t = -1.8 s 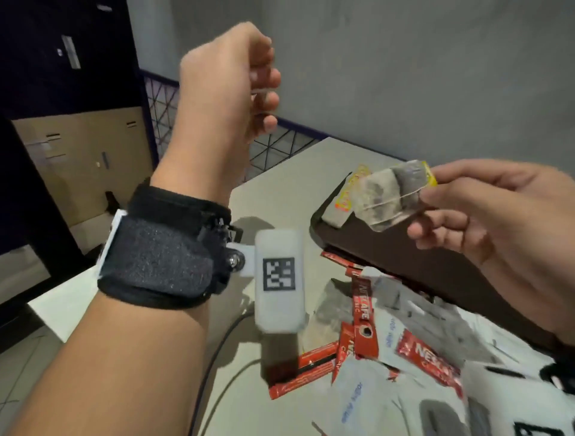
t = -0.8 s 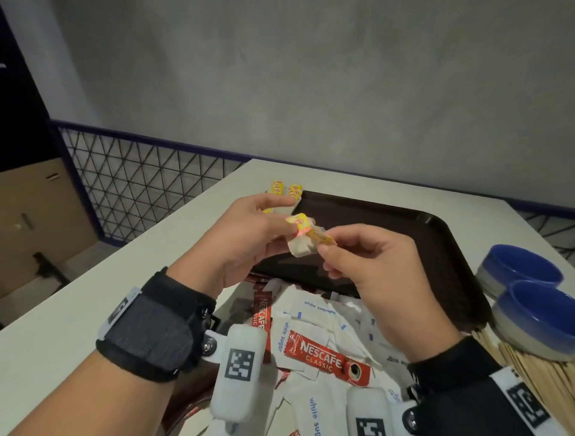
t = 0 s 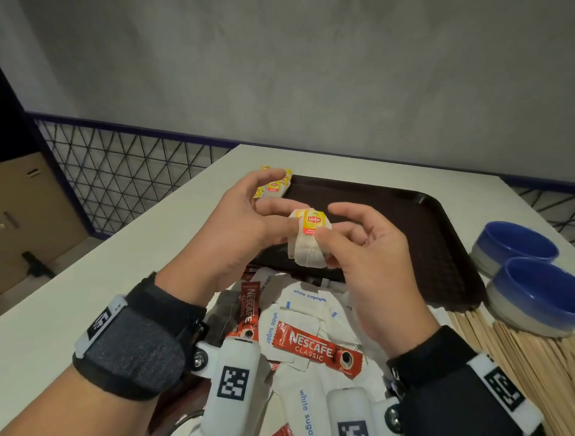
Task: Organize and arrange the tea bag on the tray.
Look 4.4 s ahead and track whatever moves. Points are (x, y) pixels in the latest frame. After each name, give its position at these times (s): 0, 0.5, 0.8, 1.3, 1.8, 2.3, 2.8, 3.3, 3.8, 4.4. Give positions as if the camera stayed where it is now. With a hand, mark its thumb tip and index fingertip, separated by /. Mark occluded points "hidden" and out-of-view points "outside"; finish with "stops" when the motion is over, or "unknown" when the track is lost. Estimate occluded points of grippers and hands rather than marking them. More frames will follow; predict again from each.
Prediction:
tea bag with yellow tag: (310, 238) (315, 232) (319, 232) (319, 231) (318, 231) (324, 231) (322, 234) stops
left hand: (307, 227)/(290, 172) (309, 220)/(300, 180) (311, 215)/(306, 183) (308, 213)/(304, 184) (308, 212)/(305, 183) (309, 215)/(309, 189) (312, 218)/(307, 192) (309, 215)/(305, 192) (309, 222)/(308, 201) (309, 218)/(307, 197)
right hand: (320, 228)/(328, 204) (327, 225)/(329, 208) (330, 223)/(331, 208) (333, 220)/(332, 211) (332, 215)/(327, 210) (336, 213)/(332, 204) (335, 216)/(330, 210) (333, 219)/(327, 210) stops

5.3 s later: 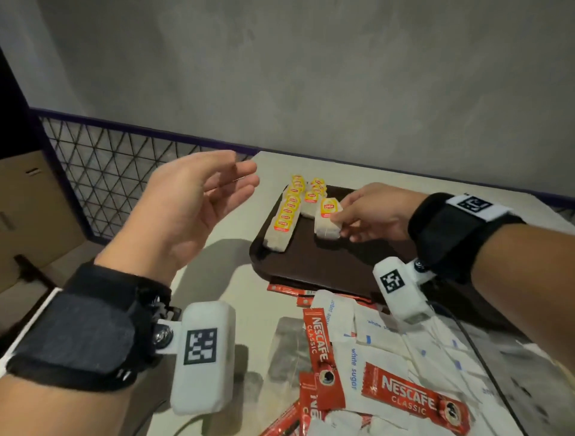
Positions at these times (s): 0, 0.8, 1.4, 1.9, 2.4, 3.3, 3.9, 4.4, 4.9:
tea bag with yellow tag: (328, 219) (307, 217) (307, 216) (307, 218) (307, 218) (307, 218) (307, 218) (307, 218) hidden
tea bag with yellow tag: (289, 349) (289, 349) (289, 349) (289, 349) (289, 349) (287, 348) (291, 342) (296, 277) (437, 230)
small bunch of tea bags with yellow tags: hidden hidden hidden hidden hidden hidden hidden (291, 284) (448, 225)
left hand: (235, 155)/(237, 157) (235, 164)/(236, 167) (232, 163)/(232, 164) (232, 165)/(233, 167) (230, 163)/(232, 165) (222, 162)/(221, 161) (207, 158)/(212, 157) (230, 149)/(234, 151) (441, 217)/(418, 257)
right hand: (331, 222)/(335, 217) (313, 224)/(314, 214) (311, 221)/(315, 212) (328, 217)/(322, 206) (320, 210)/(319, 205) (270, 343)/(274, 320) (278, 380)/(268, 342) (293, 289)/(305, 274) (447, 225)/(454, 227)

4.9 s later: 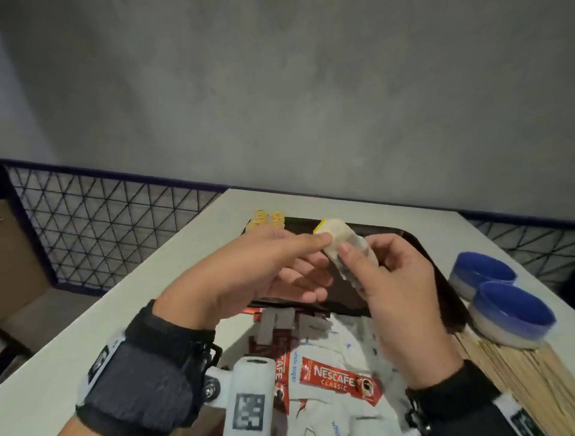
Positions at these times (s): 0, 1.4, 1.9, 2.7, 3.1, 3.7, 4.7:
tea bag with yellow tag: (346, 249) (328, 257) (322, 247) (326, 250) (328, 245) (325, 244) (341, 283)
small bunch of tea bags with yellow tags: (344, 245) (310, 232) (300, 227) (300, 230) (299, 229) (297, 228) (326, 249)
left hand: (333, 241)/(328, 270) (323, 250)/(330, 246) (321, 245)/(325, 238) (323, 249)/(326, 237) (324, 242)/(325, 232) (329, 257)/(323, 233) (340, 287)/(347, 266)
right hand: (344, 246)/(352, 246) (358, 256)/(356, 246) (349, 262)/(348, 257) (355, 260)/(353, 257) (360, 258)/(356, 250) (358, 258)/(354, 250) (342, 270)/(348, 262)

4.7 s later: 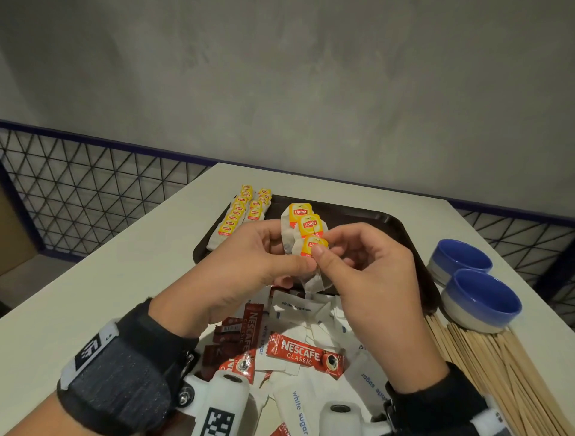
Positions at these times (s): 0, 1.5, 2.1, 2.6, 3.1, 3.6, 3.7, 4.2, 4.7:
tea bag with yellow tag: (314, 262) (321, 265) (320, 263) (305, 261) (246, 240) (244, 232) (247, 229) (243, 235) (241, 231)
small bunch of tea bags with yellow tags: (300, 227) (305, 237) (306, 233) (271, 207) (170, 179) (167, 182) (168, 183) (173, 188) (174, 188)
left hand: (311, 266)/(321, 245) (312, 248)/(326, 250) (308, 238)/(325, 255) (269, 193)/(289, 215) (161, 166)/(191, 181) (158, 171)/(184, 183) (159, 172)/(185, 183) (165, 176)/(190, 189) (167, 177)/(192, 190)
right hand: (314, 249)/(320, 240) (328, 246)/(333, 232) (329, 244)/(328, 229) (323, 252)/(315, 244) (252, 233)/(255, 233) (254, 228)/(254, 226) (257, 226)/(257, 225) (251, 242)/(252, 236) (262, 233)/(258, 226)

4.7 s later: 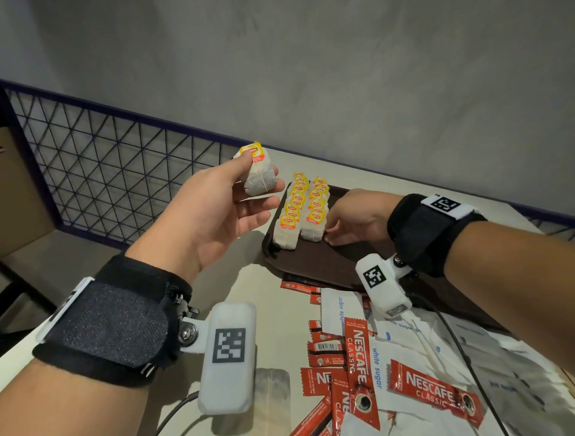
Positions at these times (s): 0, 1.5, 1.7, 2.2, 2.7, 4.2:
small bunch of tea bags with yellow tags: (257, 169) (267, 172) (278, 177) (303, 202) (285, 326) (274, 398)
tea bag with yellow tag: (270, 402) (270, 402) (270, 402) (270, 402) (270, 402) (263, 382)
left hand: (251, 154)/(278, 172) (262, 155)/(285, 176) (276, 161)/(295, 184) (304, 188)/(315, 209) (214, 138)/(229, 152) (223, 151)/(234, 155)
right hand: (329, 228)/(321, 220) (324, 164)/(328, 194) (326, 146)/(326, 173) (306, 187)/(305, 191) (277, 326)/(266, 335) (268, 362)/(272, 378)

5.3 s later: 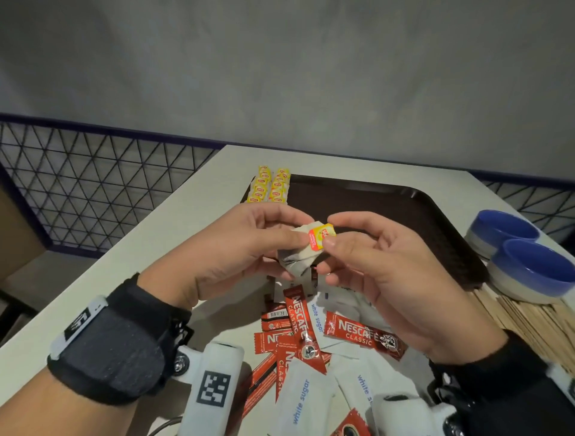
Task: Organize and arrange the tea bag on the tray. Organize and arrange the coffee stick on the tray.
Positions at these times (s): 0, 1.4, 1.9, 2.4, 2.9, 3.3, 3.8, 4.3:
small bunch of tea bags with yellow tags: (305, 247) (324, 255) (321, 248) (292, 223) (269, 224) (267, 224) (271, 222) (271, 222)
tea bag with yellow tag: (302, 250) (322, 256) (319, 249) (292, 225) (269, 225) stops
red Nescafe coffee stick: (303, 325) (303, 325) (303, 325) (303, 325) (303, 325) (303, 325) (303, 325) (293, 303)
left hand: (311, 243)/(317, 230) (319, 251)/(327, 233) (315, 245)/(320, 229) (207, 162)/(210, 161) (195, 161)/(200, 161) (196, 161)/(198, 162) (240, 204)/(244, 208) (282, 270)/(267, 277)
right hand: (328, 242)/(326, 221) (337, 240)/(338, 211) (331, 238)/(321, 235) (296, 221)/(296, 221) (270, 219)/(275, 218) (269, 238)/(269, 208) (278, 230)/(287, 230) (286, 321)/(301, 308)

